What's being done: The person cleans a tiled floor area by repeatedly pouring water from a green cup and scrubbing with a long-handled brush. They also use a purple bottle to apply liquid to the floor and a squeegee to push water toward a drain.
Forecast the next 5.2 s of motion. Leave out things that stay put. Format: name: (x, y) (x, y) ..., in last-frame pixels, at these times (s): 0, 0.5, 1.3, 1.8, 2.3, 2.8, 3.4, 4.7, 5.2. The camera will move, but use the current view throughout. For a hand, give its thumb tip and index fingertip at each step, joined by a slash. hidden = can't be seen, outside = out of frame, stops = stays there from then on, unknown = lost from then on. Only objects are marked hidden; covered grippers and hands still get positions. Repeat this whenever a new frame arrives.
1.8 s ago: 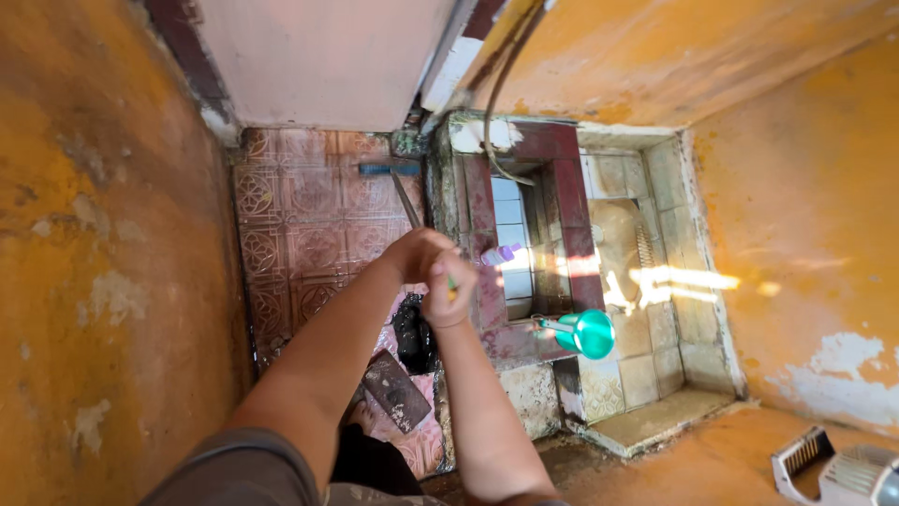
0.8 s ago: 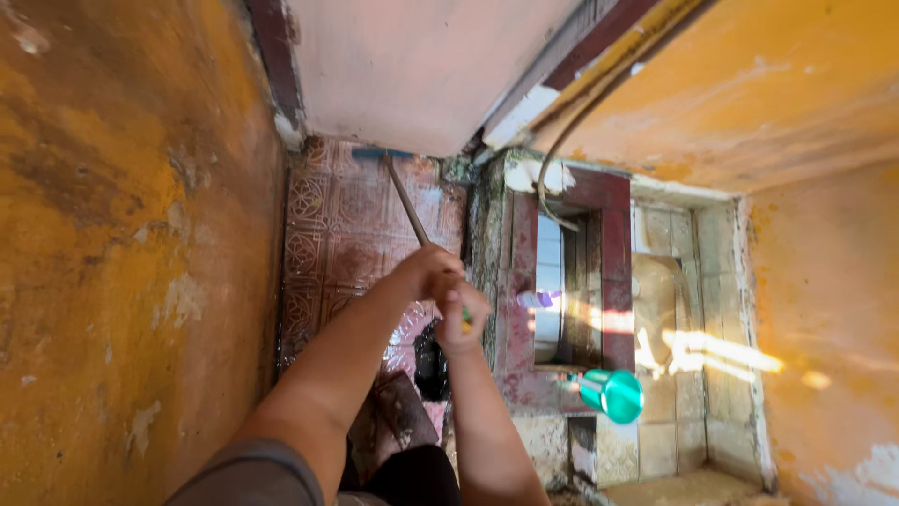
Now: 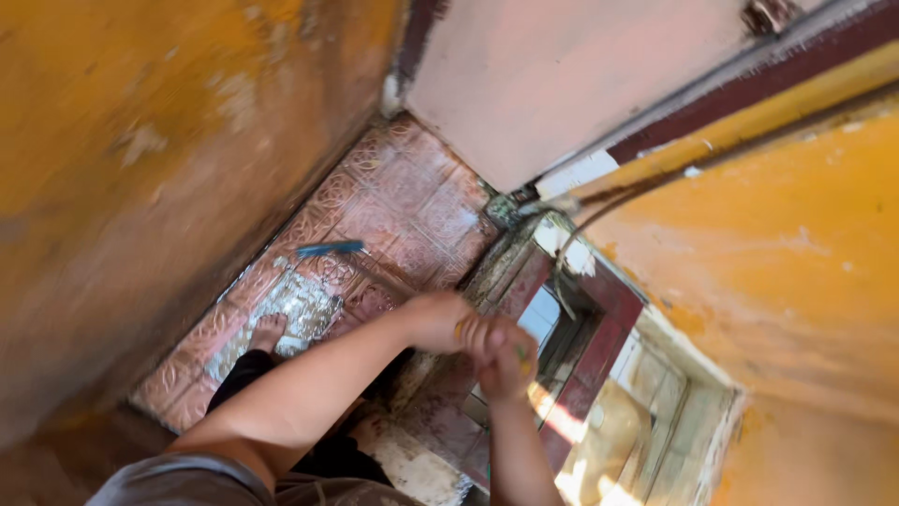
long-handled scrub brush with blue head: (379, 277) (337, 312) (365, 347) (365, 369) (336, 402) (297, 401) (342, 394) (443, 343) (419, 347)
left hand: (463, 339)/(460, 330) (425, 352)/(425, 339) (448, 379)/(446, 366) (459, 370)/(447, 364) (429, 395)/(423, 390) (410, 405)/(397, 403) (431, 402)/(428, 396) (508, 383)/(511, 368) (517, 399)/(497, 391)
right hand: (498, 338)/(491, 357) (430, 372)/(428, 400) (441, 387)/(448, 406) (475, 410)/(479, 426) (438, 457)/(446, 468) (394, 488)/(406, 494) (424, 474)/(419, 467) (532, 437)/(509, 423) (542, 422)/(530, 415)

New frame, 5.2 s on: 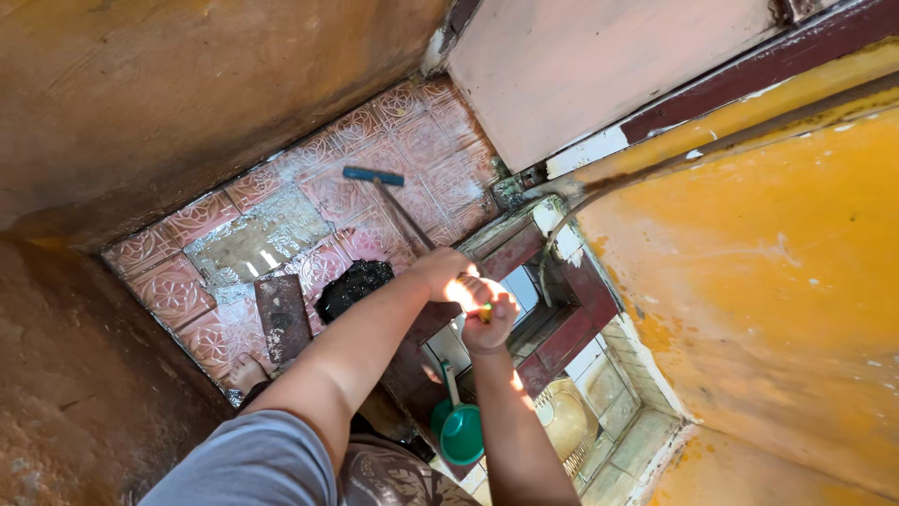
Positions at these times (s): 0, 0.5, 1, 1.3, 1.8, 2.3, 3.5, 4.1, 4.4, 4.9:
long-handled scrub brush with blue head: (406, 218) (385, 233) (379, 263) (372, 239) (362, 262) (358, 282) (326, 283) (335, 337) (340, 340) (345, 361)
left hand: (482, 299)/(465, 293) (448, 307)/(445, 294) (439, 326)/(438, 320) (452, 310)/(449, 302) (441, 322)/(440, 313) (431, 337)/(434, 326) (439, 334)/(430, 330) (432, 361)/(422, 358) (435, 359)/(422, 361) (433, 379)/(425, 370)
right hand: (502, 300)/(492, 301) (457, 306)/(449, 321) (480, 342)/(458, 354) (469, 321)/(456, 333) (467, 350)/(447, 362) (459, 365)/(443, 376) (435, 384)/(427, 388) (430, 434)/(429, 429) (442, 444)/(438, 439) (431, 445)/(428, 443)

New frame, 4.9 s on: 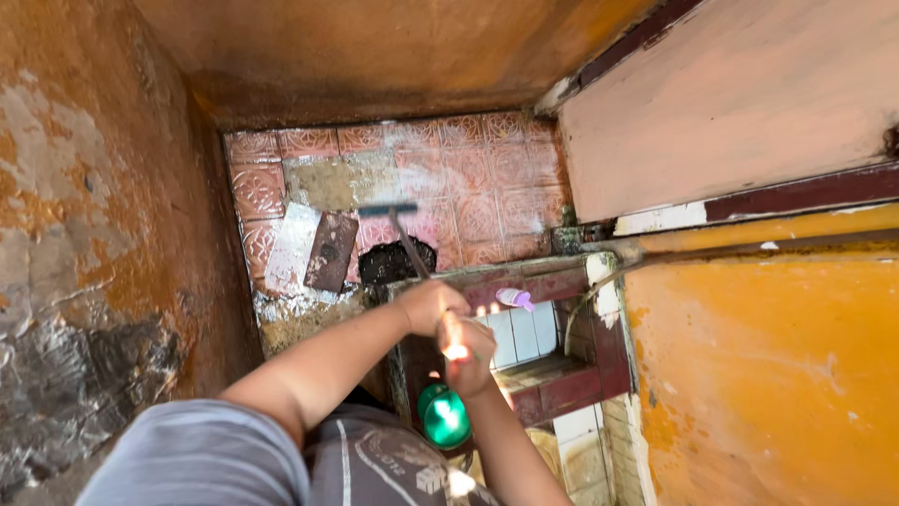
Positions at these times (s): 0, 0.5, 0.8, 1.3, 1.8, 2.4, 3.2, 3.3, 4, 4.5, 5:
long-handled scrub brush with blue head: (412, 252) (410, 242) (415, 244) (434, 235) (443, 252) (420, 220) (376, 207) (381, 231) (386, 166) (442, 172) (474, 117)
left hand: (464, 317)/(460, 307) (466, 321)/(468, 304) (470, 322)/(467, 313) (482, 306)/(477, 305) (493, 309)/(490, 306) (475, 293)/(470, 283) (430, 285)/(425, 277) (425, 285)/(427, 276) (421, 255)/(423, 243) (474, 255)/(471, 238) (481, 217)/(491, 212)
right hand: (469, 325)/(459, 337) (469, 328)/(461, 337) (479, 343)/(469, 350) (491, 326)/(481, 338) (514, 319)/(500, 330) (489, 297)/(482, 309) (433, 288)/(427, 300) (426, 293)/(424, 303) (404, 244)/(405, 254) (476, 232)/(471, 252) (496, 164)/(482, 189)

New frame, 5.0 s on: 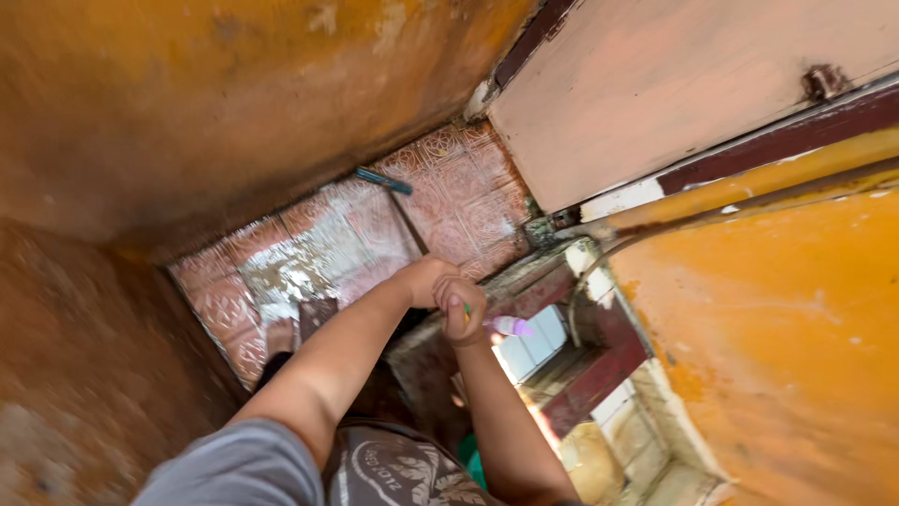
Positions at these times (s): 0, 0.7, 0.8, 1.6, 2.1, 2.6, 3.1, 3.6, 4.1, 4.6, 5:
long-handled scrub brush with blue head: (410, 225) (378, 170) (395, 164) (400, 129) (441, 83) (462, 64) (478, 56) (491, 70) (510, 108) (536, 164) (545, 175)
left hand: (453, 304)/(461, 295) (401, 251)/(413, 244) (423, 252)/(432, 244) (415, 232)/(405, 223) (421, 176)/(425, 169) (443, 150)/(445, 148) (464, 139)/(460, 134) (474, 158)/(474, 149) (474, 186)/(479, 174) (502, 246)/(501, 238) (517, 256)/(512, 249)
right hand: (450, 290)/(445, 308) (392, 211)/(391, 233) (416, 210)/(412, 233) (408, 185)/(393, 205) (424, 99)/(416, 121) (438, 70)/(431, 93) (458, 54)/(447, 85) (487, 87)/(471, 113) (492, 131)/(485, 138) (537, 195)/(515, 210) (542, 210)/(520, 228)

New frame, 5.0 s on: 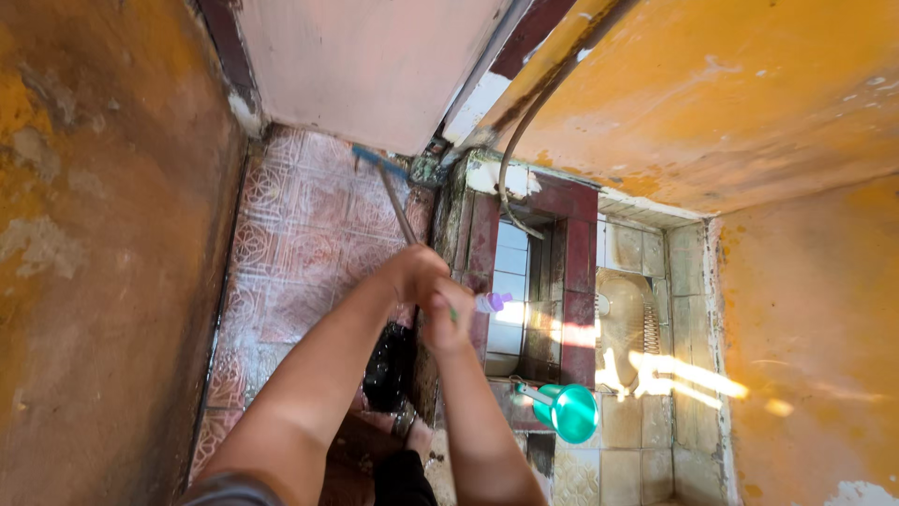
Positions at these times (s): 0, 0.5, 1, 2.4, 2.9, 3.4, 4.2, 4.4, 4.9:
long-handled scrub brush with blue head: (400, 214) (426, 266) (413, 297) (394, 336) (396, 353) (361, 402) (393, 372) (388, 384) (398, 336)
left hand: (450, 299)/(438, 292) (452, 357)/(448, 340) (438, 392)/(434, 382) (427, 439)/(428, 427) (449, 443)/(445, 436) (460, 453)/(455, 448) (425, 467)/(431, 445) (428, 463)/(427, 449) (432, 380)/(429, 379)
right hand: (443, 296)/(435, 310) (454, 353)/(450, 364) (442, 414)/(441, 420) (443, 451)/(434, 467) (466, 444)/(448, 472) (498, 452)/(474, 483) (432, 484)/(428, 475) (445, 479)/(435, 503) (424, 390)/(405, 411)

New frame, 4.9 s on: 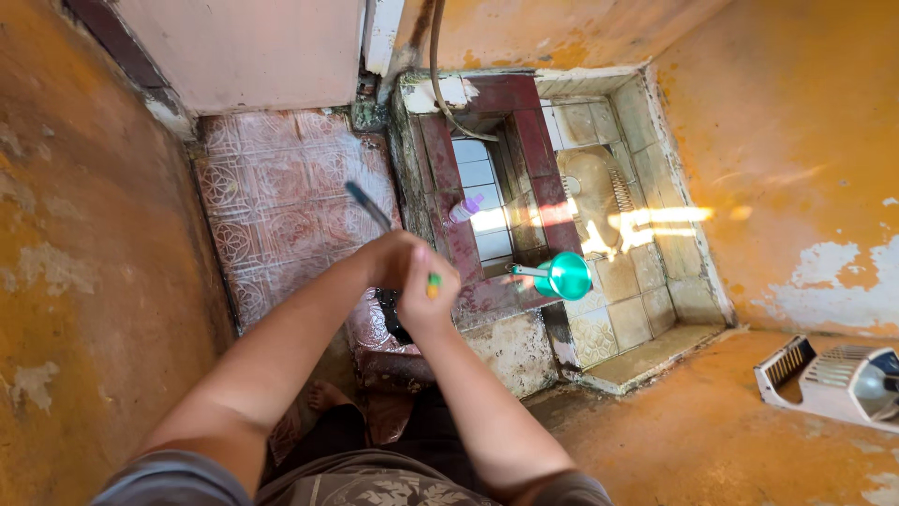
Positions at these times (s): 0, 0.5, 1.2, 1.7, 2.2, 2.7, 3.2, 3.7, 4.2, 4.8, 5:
long-handled scrub brush with blue head: (386, 228) (409, 172) (416, 183) (393, 178) (391, 161) (415, 166) (382, 213) (301, 276) (235, 261) (208, 227) (220, 227)
left hand: (430, 261)/(428, 262) (423, 202)/(423, 207) (470, 197)/(467, 201) (426, 215)/(422, 214) (428, 201)/(431, 196) (438, 204)/(439, 206) (456, 244)/(458, 241) (393, 303)/(387, 309) (334, 295)/(329, 294) (304, 271)/(287, 282) (312, 280)/(296, 270)
right hand: (418, 248)/(412, 274) (386, 195)/(398, 206) (455, 183)/(461, 202) (389, 190)/(411, 207) (397, 172)/(416, 190) (403, 183)/(423, 198) (438, 245)/(452, 262) (405, 354)/(385, 353) (309, 314)/(312, 329) (242, 322)/(260, 326) (265, 296)/(278, 309)

